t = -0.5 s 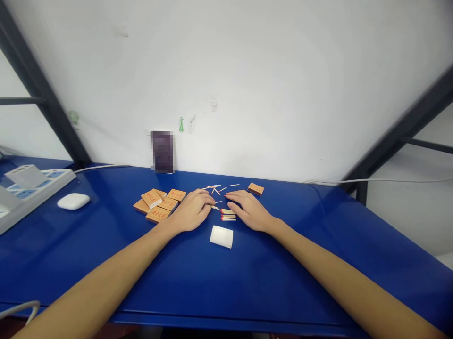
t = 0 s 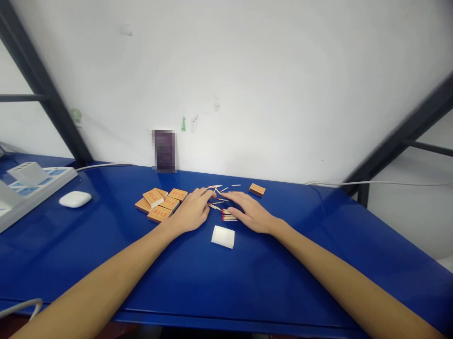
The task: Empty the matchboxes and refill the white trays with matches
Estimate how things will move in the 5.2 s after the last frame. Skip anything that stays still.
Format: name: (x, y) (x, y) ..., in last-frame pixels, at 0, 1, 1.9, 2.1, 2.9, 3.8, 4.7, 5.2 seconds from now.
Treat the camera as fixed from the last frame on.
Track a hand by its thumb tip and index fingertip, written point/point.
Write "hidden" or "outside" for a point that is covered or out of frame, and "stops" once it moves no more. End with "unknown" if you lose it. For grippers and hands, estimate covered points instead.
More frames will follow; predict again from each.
left hand: (206, 204)/(216, 200) (212, 201)/(224, 197) (211, 207)/(220, 206) (211, 208)/(221, 206) (222, 209)/(229, 209) (214, 200)/(212, 210) (208, 208)/(221, 201) (214, 195)/(208, 208)
right hand: (228, 209)/(219, 196) (235, 210)/(224, 202) (235, 209)/(223, 204) (235, 208)/(224, 204) (235, 208)/(224, 204) (236, 201)/(229, 199) (233, 197)/(223, 196) (229, 194)/(225, 195)

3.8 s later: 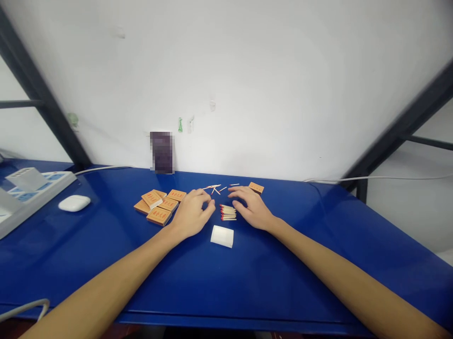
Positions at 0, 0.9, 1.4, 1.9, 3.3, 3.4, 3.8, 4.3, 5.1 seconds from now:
left hand: (213, 200)/(210, 210) (207, 208)/(220, 201) (212, 195)/(207, 208) (212, 206)/(219, 197) (210, 209)/(220, 206) (209, 208)/(218, 204) (209, 207)/(211, 191) (208, 207)/(213, 202) (205, 191)/(206, 205)
right hand: (234, 201)/(228, 199) (232, 196)/(222, 196) (228, 194)/(223, 194) (223, 194)/(225, 196) (223, 194)/(218, 195) (222, 195)/(217, 195) (219, 199)/(217, 197) (223, 192)/(221, 193) (220, 194)/(218, 195)

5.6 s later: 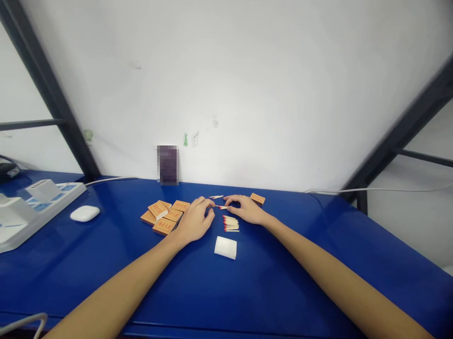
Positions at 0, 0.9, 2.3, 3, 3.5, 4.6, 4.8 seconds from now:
left hand: (211, 209)/(215, 209) (214, 205)/(211, 215) (217, 204)/(215, 211) (213, 206)/(217, 202) (216, 207)/(221, 205) (229, 231)/(224, 210) (228, 230)/(223, 213)
right hand: (228, 208)/(225, 209) (228, 209)/(223, 209) (227, 199)/(221, 198) (229, 206)/(223, 209) (229, 223)/(223, 207) (238, 223)/(233, 212) (236, 224)/(232, 212)

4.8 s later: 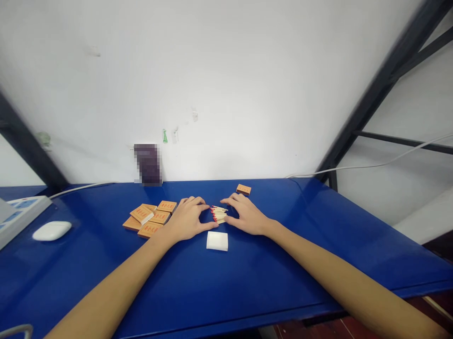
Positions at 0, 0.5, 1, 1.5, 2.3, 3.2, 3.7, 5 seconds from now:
left hand: (218, 224)/(212, 208) (217, 220)/(214, 210) (217, 220)/(216, 209) (218, 220)/(218, 216) (218, 219)/(220, 214) (217, 219)/(218, 217) (215, 217)/(219, 216) (218, 217)/(221, 217)
right hand: (225, 217)/(220, 206) (222, 220)/(218, 211) (222, 220)/(218, 213) (221, 221)/(220, 216) stops

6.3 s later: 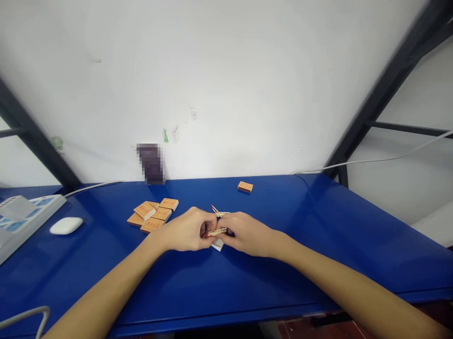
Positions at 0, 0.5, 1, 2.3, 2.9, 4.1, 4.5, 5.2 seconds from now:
white matchbox tray: (217, 241) (218, 238) (216, 232) stops
left hand: (214, 239)/(208, 238) (217, 235)/(211, 234) (208, 237)/(216, 225) (212, 241)/(212, 231) (214, 238)/(211, 227) (205, 215)/(204, 218) stops
right hand: (218, 235)/(216, 240) (219, 236)/(214, 236) (226, 234)/(219, 235) (229, 227)/(222, 233) (230, 231)/(226, 235) (225, 231)/(228, 236) (223, 231)/(229, 238) (222, 238)/(223, 230)

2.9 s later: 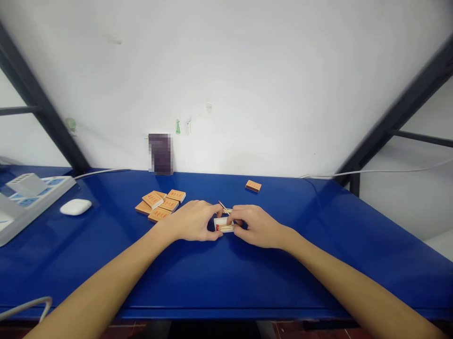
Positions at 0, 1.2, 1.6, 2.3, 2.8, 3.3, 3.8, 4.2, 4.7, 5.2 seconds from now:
single red-tipped match: hidden (216, 212) (216, 212) (216, 212) (216, 212) (216, 212) (223, 204) (229, 213) (229, 214) (224, 222)
left hand: (221, 232)/(218, 221) (212, 209)/(210, 212) (212, 209)/(209, 212) (211, 208)/(209, 212) (214, 210)/(210, 213) (213, 209)/(210, 212) (219, 204)/(217, 206) (224, 209)/(229, 212) (223, 209)/(232, 210) (219, 208)/(224, 194)
right hand: (237, 227)/(233, 231) (233, 227)/(234, 232) (231, 227)/(236, 234) (229, 233)/(231, 225) (233, 226)/(221, 217) (229, 238)/(221, 225) (226, 212)/(222, 211) (228, 207)/(229, 215) (230, 205)/(230, 206) (228, 223)/(221, 221)

